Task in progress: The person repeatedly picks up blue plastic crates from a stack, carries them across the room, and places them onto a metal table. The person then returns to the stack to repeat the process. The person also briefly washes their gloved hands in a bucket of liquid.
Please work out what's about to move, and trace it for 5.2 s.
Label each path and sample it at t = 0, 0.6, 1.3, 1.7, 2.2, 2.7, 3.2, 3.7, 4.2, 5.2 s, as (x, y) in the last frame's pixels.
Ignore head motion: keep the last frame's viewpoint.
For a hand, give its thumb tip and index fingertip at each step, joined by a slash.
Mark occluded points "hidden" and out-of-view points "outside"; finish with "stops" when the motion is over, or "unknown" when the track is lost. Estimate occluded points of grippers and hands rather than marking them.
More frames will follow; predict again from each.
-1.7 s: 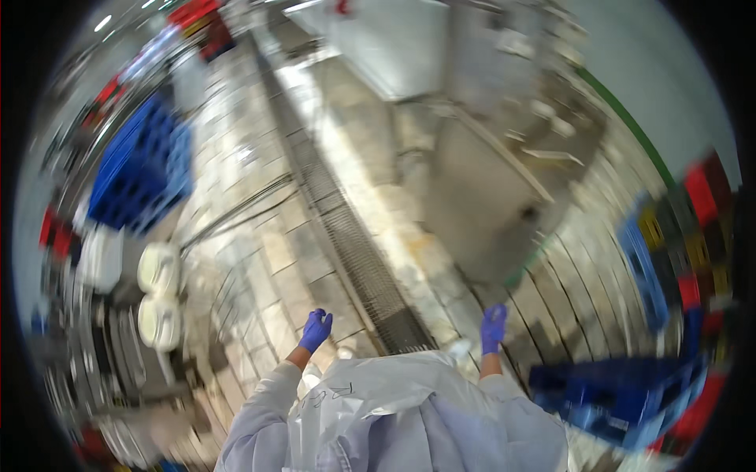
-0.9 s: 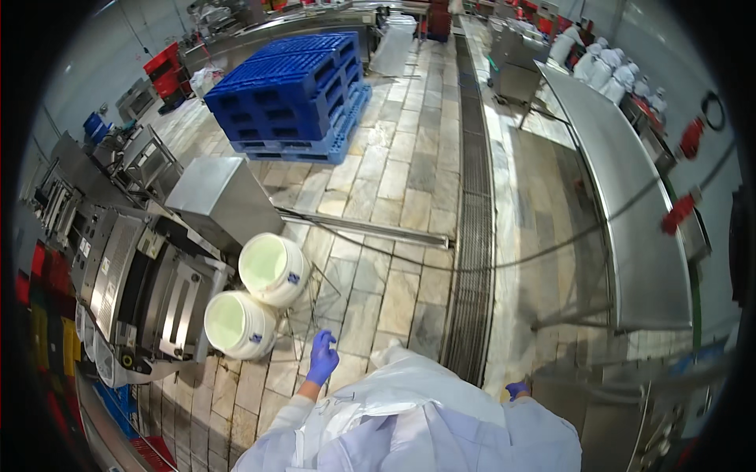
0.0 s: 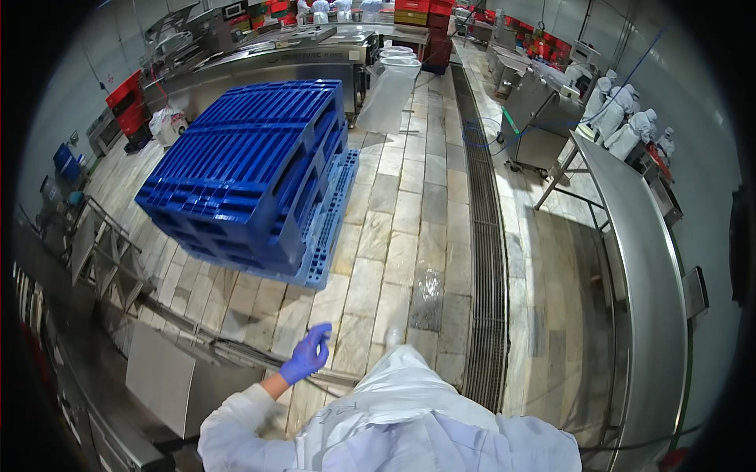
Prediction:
dark blue plastic pallet: (246, 147) (246, 147) (254, 166) (256, 178) (311, 181) (350, 197) (380, 211) (410, 207) (440, 216) (437, 230)
left hand: (323, 344)/(328, 328) (291, 219)/(289, 222) (300, 190)/(298, 191) (314, 180)/(314, 181) (406, 174)/(409, 175) (463, 177)/(462, 179) (476, 165)/(473, 173) (463, 158)/(463, 161) (486, 161)/(487, 161) (507, 206)/(504, 206)
right hand: (510, 414)/(514, 416) (369, 161)/(360, 144) (340, 126)/(335, 124) (348, 120)/(347, 120) (389, 117)/(388, 114) (404, 118)/(397, 122) (403, 119)/(398, 121) (396, 112)/(381, 114) (397, 148)/(395, 147) (367, 202)/(356, 210)

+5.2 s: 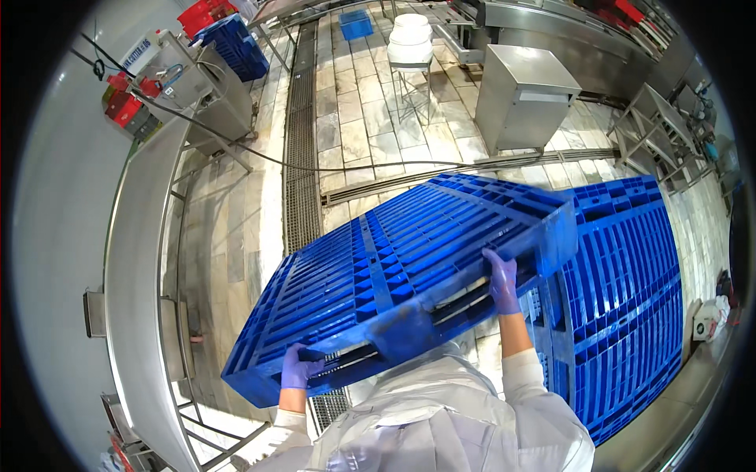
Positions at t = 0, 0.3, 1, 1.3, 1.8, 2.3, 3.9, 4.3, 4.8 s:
dark blue plastic pallet: (390, 289) (360, 215) (310, 161) (336, 168) (362, 172) (332, 249) (381, 263) (404, 275) (410, 269)
left hand: (300, 344)/(304, 347) (257, 257)/(273, 265) (266, 238)/(252, 237) (313, 258)/(294, 265) (277, 293)/(265, 294) (247, 358)/(260, 358) (382, 390)/(386, 393) (398, 371)/(411, 366) (418, 401)/(420, 396)
right hand: (484, 252)/(493, 247) (425, 159)/(444, 142) (359, 123)/(398, 114) (377, 123)/(409, 106) (398, 116)/(426, 92) (352, 293)/(384, 251) (411, 281)/(421, 236) (426, 256)/(425, 258) (451, 297)/(447, 300)

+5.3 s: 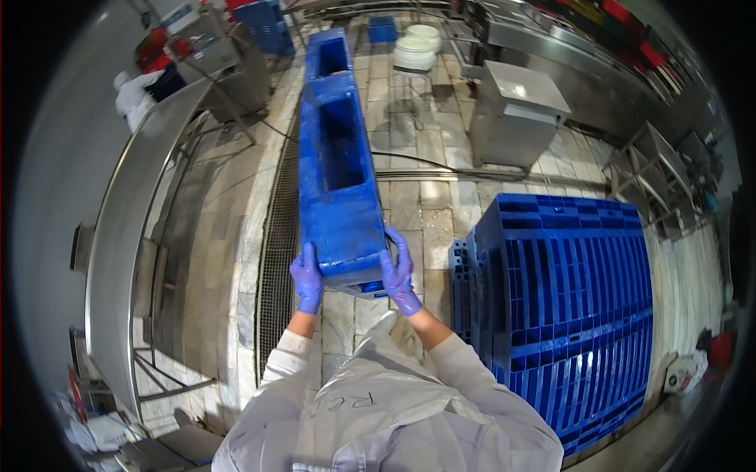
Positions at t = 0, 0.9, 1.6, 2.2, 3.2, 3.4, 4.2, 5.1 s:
dark blue plastic pallet: (339, 159) (349, 76) (331, 45) (328, 31) (307, 35) (299, 35) (283, 24) (262, 28)
left hand: (309, 245)/(320, 252) (323, 85)/(332, 100) (324, 35)/(327, 48) (331, 24)/(335, 30) (317, 30)/(318, 33) (308, 26)/(309, 30) (299, 11)/(302, 13) (277, 11)/(281, 14)
right hand: (380, 250)/(392, 231) (376, 73)/(379, 70) (356, 28)/(359, 26) (355, 15)/(354, 17) (340, 19)/(338, 19) (330, 18)/(330, 18) (313, 4)/(312, 5) (288, 4)/(287, 5)

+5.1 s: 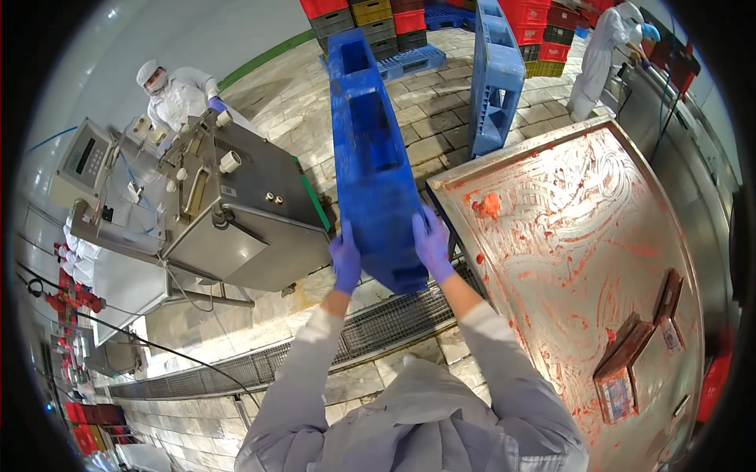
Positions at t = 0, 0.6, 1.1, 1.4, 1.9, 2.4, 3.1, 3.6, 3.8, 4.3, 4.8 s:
dark blue plastic pallet: (373, 159) (357, 151) (379, 167) (379, 167) hidden hidden hidden hidden hidden hidden hidden
left hand: (345, 222)/(358, 236) (361, 441)/(353, 443) outside outside outside outside outside outside outside outside outside
right hand: (415, 217)/(421, 206) (341, 214)/(360, 190) (345, 380)/(343, 372) (356, 372)/(362, 365) (237, 420)/(239, 415) (209, 435)/(211, 430) (166, 425)/(167, 422) outside/(167, 469) outside outside outside

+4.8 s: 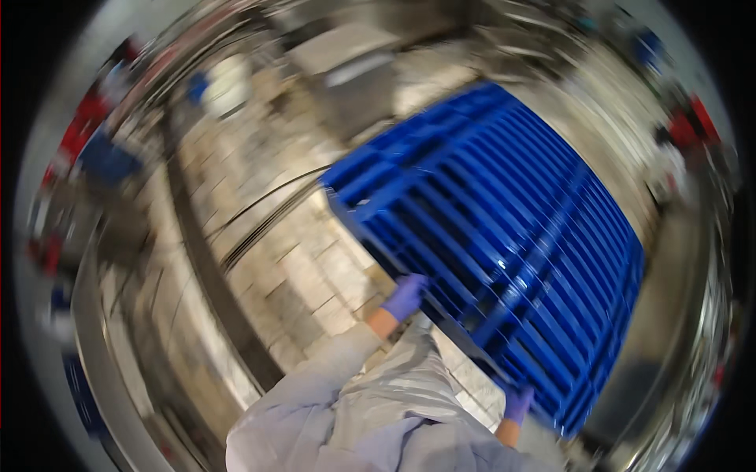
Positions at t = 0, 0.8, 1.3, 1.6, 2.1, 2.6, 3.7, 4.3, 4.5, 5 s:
dark blue plastic pallet: (508, 242) (404, 355) (395, 366) (380, 378) (316, 396) (301, 433) (153, 428) (155, 410) (158, 407) (170, 419)
left hand: (424, 283)/(422, 284) (340, 453)/(340, 444) (340, 466)/(338, 455) outside/(345, 466) outside/(346, 470) outside outside outside outside outside
right hand: (506, 389)/(519, 382) (465, 443)/(467, 432) (484, 460)/(485, 450) (477, 463)/(480, 457) (414, 424)/(413, 423) (370, 428)/(370, 426) (148, 399)/(152, 392) (161, 341)/(165, 307) (154, 334)/(158, 298) (133, 329)/(140, 288)

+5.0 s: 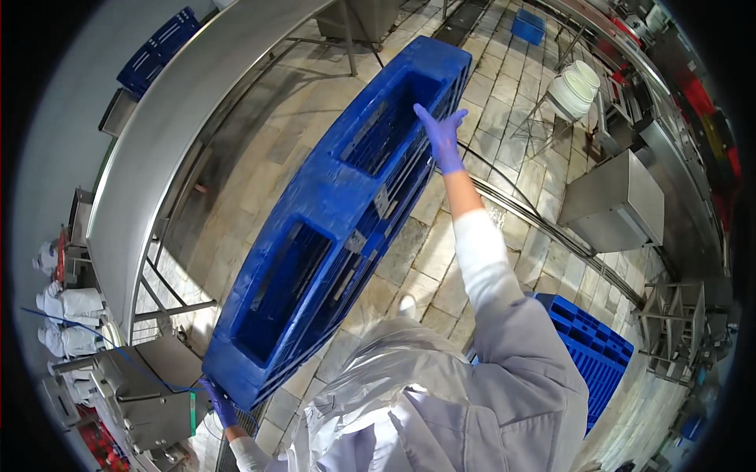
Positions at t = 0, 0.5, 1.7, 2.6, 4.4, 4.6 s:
dark blue plastic pallet: (337, 212) (303, 283) (372, 281) (422, 275) (511, 195) (513, 180)
left hand: (199, 384)/(207, 373) (237, 380)/(254, 369) (342, 358)/(333, 343) (362, 354)/(352, 334) (415, 281)/(408, 269) (416, 277)/(411, 266)
right hand: (414, 118)/(463, 116) (339, 400)/(362, 358) (408, 351)/(405, 326) (425, 352)/(423, 334) (478, 313)/(493, 299) (481, 311)/(496, 296)

